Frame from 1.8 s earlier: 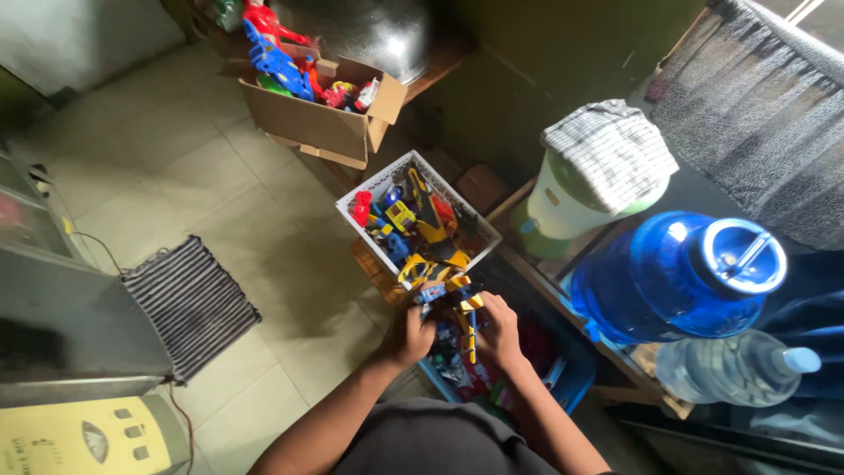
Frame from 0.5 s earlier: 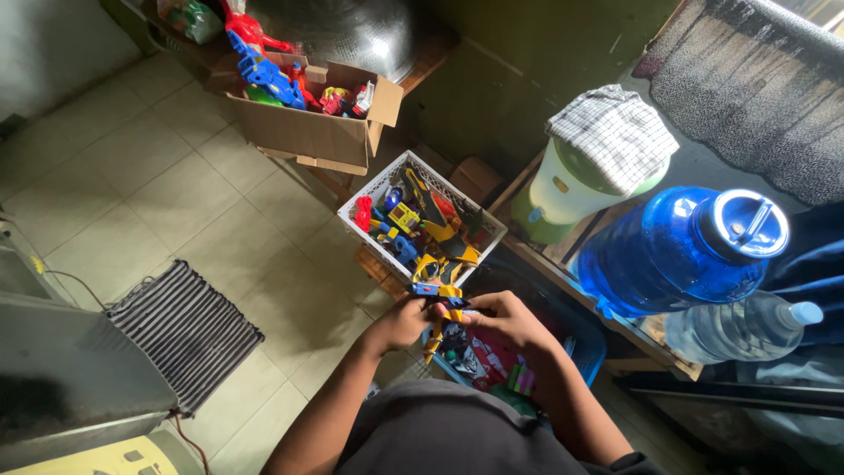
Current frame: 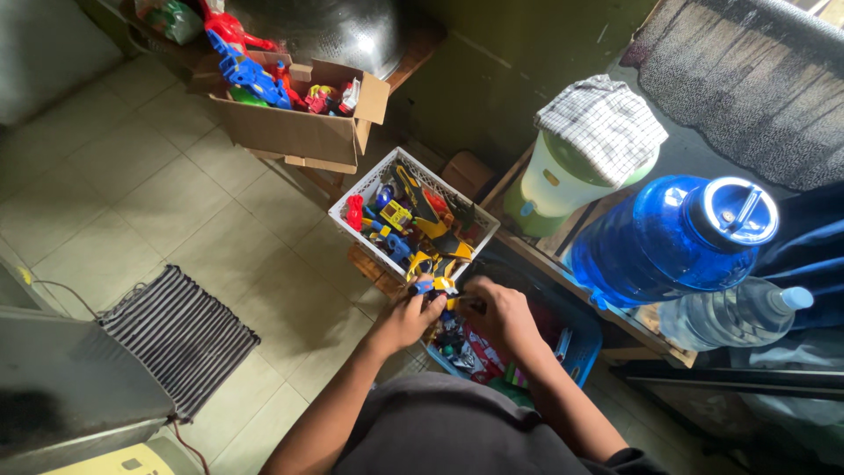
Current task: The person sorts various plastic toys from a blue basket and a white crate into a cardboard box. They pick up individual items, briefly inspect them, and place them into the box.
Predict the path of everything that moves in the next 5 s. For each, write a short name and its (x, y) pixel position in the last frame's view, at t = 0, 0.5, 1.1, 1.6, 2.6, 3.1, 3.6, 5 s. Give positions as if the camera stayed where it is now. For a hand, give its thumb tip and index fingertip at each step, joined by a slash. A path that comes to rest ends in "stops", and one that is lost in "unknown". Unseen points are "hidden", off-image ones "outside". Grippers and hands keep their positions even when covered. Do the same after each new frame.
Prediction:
left hand: (442, 301)/(434, 282) (451, 297)/(434, 272) (450, 293)/(435, 266) (457, 292)/(440, 279) (443, 287)/(448, 294) (445, 294)/(443, 270) (450, 309)/(451, 274) (435, 305)/(445, 275)
right hand: (459, 309)/(467, 289) (456, 302)/(470, 284) (462, 317)/(464, 294) (472, 304)/(477, 284) (484, 287)/(486, 278) (458, 314)/(452, 293) (475, 305)/(459, 283) (470, 297)/(455, 300)

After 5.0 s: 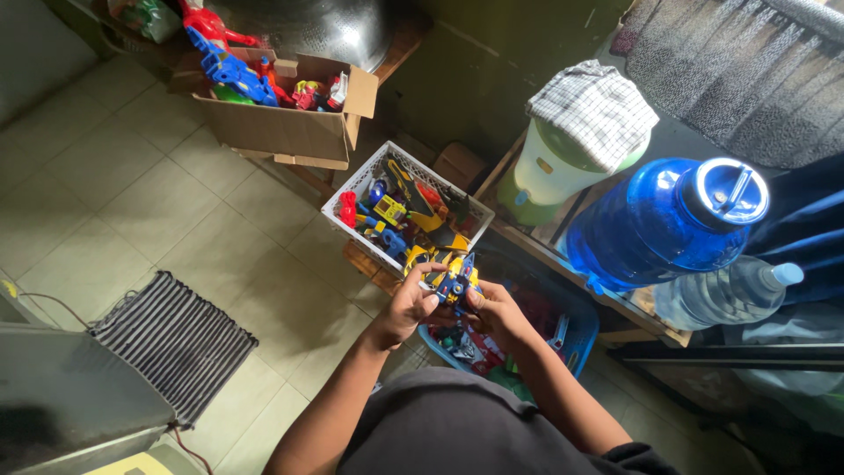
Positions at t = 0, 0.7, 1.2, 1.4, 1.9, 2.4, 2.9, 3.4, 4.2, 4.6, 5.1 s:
yellow and blue robot toy: (452, 282) (359, 299) (306, 307) (295, 296) (307, 227) (281, 182) (253, 139) (233, 149) (237, 126) (252, 114) (252, 109)
left hand: (436, 298)/(444, 269) (342, 293)/(353, 286) (289, 307)/(298, 303) (275, 300)/(289, 289) (266, 225)/(289, 220) (263, 168)/(270, 169) (231, 144)/(238, 129) (199, 128)/(213, 125) (227, 123)/(225, 110) (242, 116)/(239, 97) (248, 116)/(250, 87)
right hand: (470, 289)/(455, 293) (380, 316)/(378, 298) (332, 312)/(338, 319) (322, 304)/(324, 281) (338, 235)/(315, 238) (299, 170)/(283, 173) (275, 139)/(275, 136) (240, 167)/(257, 155) (244, 145)/(245, 118) (257, 134)/(262, 116) (245, 140)/(242, 110)

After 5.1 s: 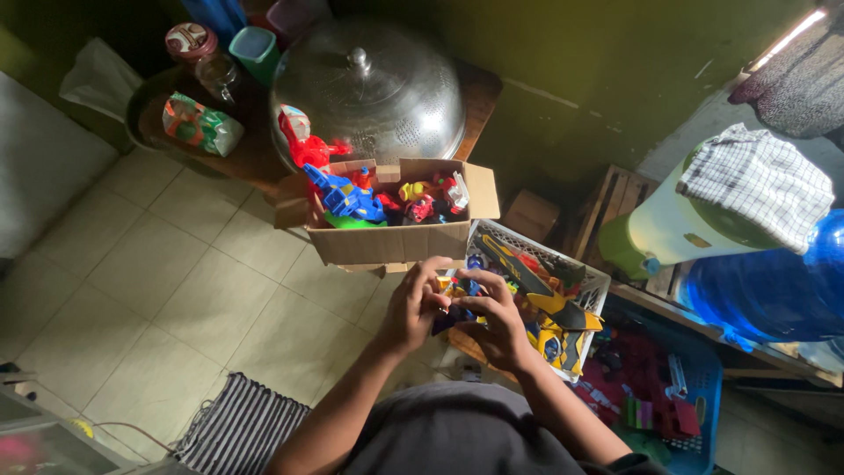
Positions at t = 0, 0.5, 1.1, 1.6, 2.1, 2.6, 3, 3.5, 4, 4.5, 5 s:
yellow and blue robot toy: (455, 290) (463, 289) (463, 292) (470, 299) (461, 281) (464, 293) (467, 297) (468, 302) (466, 302) (455, 304) (424, 319)
left hand: (444, 294)/(446, 263) (463, 334)/(462, 266) (442, 313)/(462, 271) (461, 307)/(453, 296) (445, 293)/(449, 276) (460, 314)/(457, 279) (460, 311)/(457, 290) (469, 318)/(456, 296) (465, 307)/(448, 293) (450, 303)/(430, 301) (407, 317)/(406, 307)
right hand: (454, 328)/(455, 301) (478, 299)/(476, 281) (473, 304)/(491, 260) (464, 316)/(471, 283) (479, 302)/(479, 280) (487, 302)/(486, 284) (485, 312)/(486, 285) (487, 316)/(493, 291) (481, 309)/(489, 294) (464, 305)/(475, 291) (447, 311)/(438, 308)

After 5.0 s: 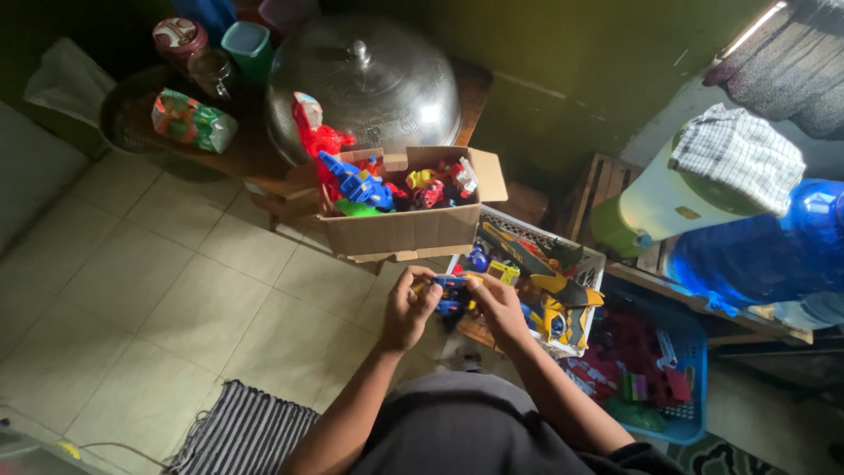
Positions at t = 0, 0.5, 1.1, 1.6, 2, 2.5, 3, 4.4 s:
yellow and blue robot toy: (451, 290) (421, 309) (426, 280) (429, 236) (437, 201) (403, 182) (406, 191) (411, 183)
left hand: (437, 288)/(435, 279) (413, 310)/(405, 305) (431, 288)/(419, 266) (417, 236)/(416, 229) (414, 189)/(413, 176) (379, 155)/(378, 144) (381, 160)/(378, 152) (384, 154)/(382, 152)
right hand: (473, 281)/(462, 281) (439, 301)/(433, 303) (449, 270)/(441, 282) (447, 234)/(441, 232) (450, 217)/(449, 208) (417, 194)/(421, 178) (415, 202)/(422, 194) (409, 201)/(418, 189)

